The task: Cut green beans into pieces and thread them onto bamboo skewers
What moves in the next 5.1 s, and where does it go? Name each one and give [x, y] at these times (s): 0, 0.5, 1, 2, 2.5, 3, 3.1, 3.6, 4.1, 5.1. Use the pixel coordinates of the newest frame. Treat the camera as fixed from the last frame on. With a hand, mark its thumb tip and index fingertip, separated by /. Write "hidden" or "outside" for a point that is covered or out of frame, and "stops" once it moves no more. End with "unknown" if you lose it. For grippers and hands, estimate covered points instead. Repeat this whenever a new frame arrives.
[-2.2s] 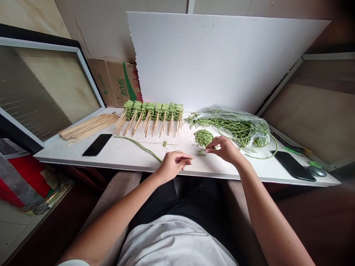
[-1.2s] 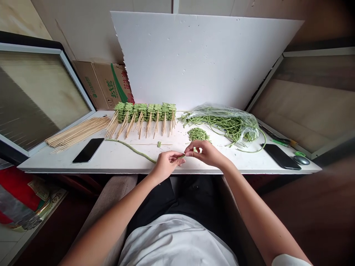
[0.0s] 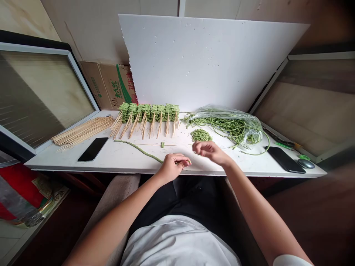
long green bean: [148, 154] [150, 157] [151, 158] [153, 157] [152, 159] [153, 159] [153, 159] [156, 159] [155, 161] [155, 158]
left hand: [190, 161]/[191, 164] [188, 158]/[192, 154] [189, 160]/[186, 150] [187, 162]/[191, 166] [189, 160]/[193, 162] [185, 161]/[192, 158] [185, 161]/[190, 156] [186, 160]/[187, 156] [187, 161]/[188, 159] [191, 162]/[190, 162]
right hand: [200, 154]/[199, 155] [195, 156]/[198, 153] [191, 153]/[191, 154] [189, 160]/[190, 162] [198, 152]/[199, 151] [195, 152]/[196, 153] [193, 152]/[194, 154] [192, 156]/[191, 155] [190, 157]/[188, 160] [200, 149]/[202, 149]

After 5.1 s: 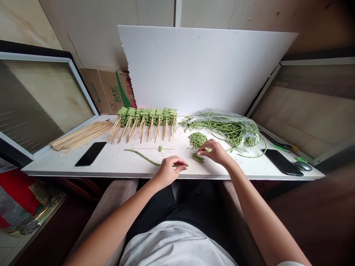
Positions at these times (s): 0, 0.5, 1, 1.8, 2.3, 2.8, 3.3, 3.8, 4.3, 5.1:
left hand: [188, 166]/[187, 165] [187, 166]/[187, 164] [184, 164]/[183, 161] [182, 164]/[185, 169] [183, 163]/[185, 162] [181, 162]/[185, 157] [181, 160]/[181, 157] [181, 163]/[184, 163] [180, 163]/[184, 165] [184, 167]/[182, 153]
right hand: [197, 153]/[199, 152] [196, 148]/[196, 151] [189, 158]/[190, 159] [182, 162]/[183, 165] [194, 153]/[196, 154] [194, 149]/[194, 151] [187, 156]/[187, 157] [186, 159]/[182, 164] [188, 157]/[188, 159] [181, 164]/[181, 163]

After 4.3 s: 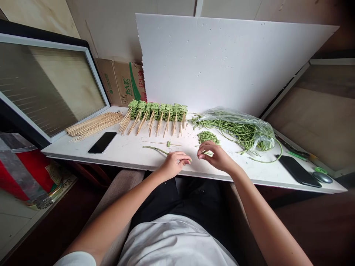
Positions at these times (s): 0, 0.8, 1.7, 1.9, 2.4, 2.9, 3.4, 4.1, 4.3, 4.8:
long green bean: [164, 153] [165, 157] [162, 152] [163, 149] [162, 149] [165, 151] [166, 154] [168, 154] [168, 154] [174, 155]
left hand: [189, 160]/[193, 163] [193, 164]/[192, 150] [187, 158]/[188, 160] [187, 158]/[188, 162] [185, 159]/[187, 164] [190, 162]/[189, 162] [190, 161]/[191, 155] [186, 156]/[186, 157] [186, 156]/[184, 158] [185, 156]/[187, 164]
right hand: [198, 154]/[198, 157] [191, 161]/[190, 160] [190, 157]/[188, 159] [193, 157]/[189, 161] [204, 149]/[204, 152] [204, 151]/[203, 152] [189, 162]/[190, 163] [188, 159]/[188, 158] [189, 156]/[187, 158] [191, 158]/[190, 161]

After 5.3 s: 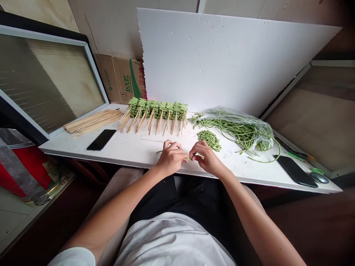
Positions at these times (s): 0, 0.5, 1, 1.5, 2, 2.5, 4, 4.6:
long green bean: [171, 154] [166, 151] [170, 152] [180, 154] [181, 156] [182, 155] [182, 153] [183, 159]
left hand: [183, 155]/[185, 161] [181, 150]/[181, 152] [185, 155]/[184, 154] [184, 157]/[183, 152] [184, 157]/[183, 157] [186, 157]/[185, 157] [182, 151]/[184, 154] [181, 154]/[183, 161]
right hand: [194, 155]/[191, 159] [202, 151]/[204, 151] [197, 150]/[198, 151] [188, 155]/[190, 154] [185, 158]/[185, 155] [188, 155]/[185, 156] [185, 154]/[185, 153] [188, 158]/[186, 161]

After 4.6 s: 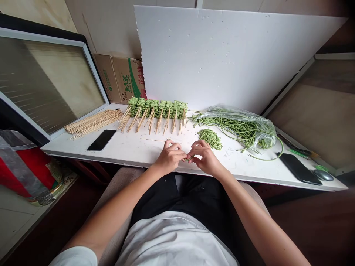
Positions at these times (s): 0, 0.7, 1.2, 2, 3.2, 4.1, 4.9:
long green bean: [183, 158] [181, 158] [178, 155] [179, 151] [183, 147] [186, 150] [194, 157]
left hand: [182, 153]/[184, 160] [183, 155]/[185, 163] [184, 157]/[186, 161] [186, 153]/[187, 143] [182, 148]/[183, 147] [188, 152]/[185, 150] [194, 155]/[192, 158]
right hand: [189, 157]/[186, 159] [186, 155]/[187, 159] [191, 153]/[191, 155] [201, 146]/[202, 147] [190, 150]/[191, 145] [191, 150]/[192, 149] [199, 158]/[199, 159]

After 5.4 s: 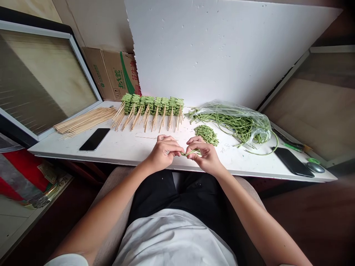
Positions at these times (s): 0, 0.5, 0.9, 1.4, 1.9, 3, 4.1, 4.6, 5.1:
long green bean: [182, 154] [169, 144] [172, 145] [178, 148] [181, 150] [187, 149] [201, 140] [224, 130] [223, 129]
left hand: [179, 149]/[184, 155] [175, 145]/[176, 145] [178, 148]/[178, 138] [184, 150]/[184, 138] [187, 154]/[187, 136] [189, 152]/[188, 150] [189, 152]/[186, 157] [195, 139]/[191, 140] unknown
right hand: [186, 156]/[186, 155] [195, 148]/[196, 145] [200, 146]/[201, 144] [185, 153]/[184, 146] [187, 151]/[186, 147] [188, 146]/[188, 149] [204, 138]/[205, 143] [222, 126]/[222, 132] [219, 130]/[217, 133]

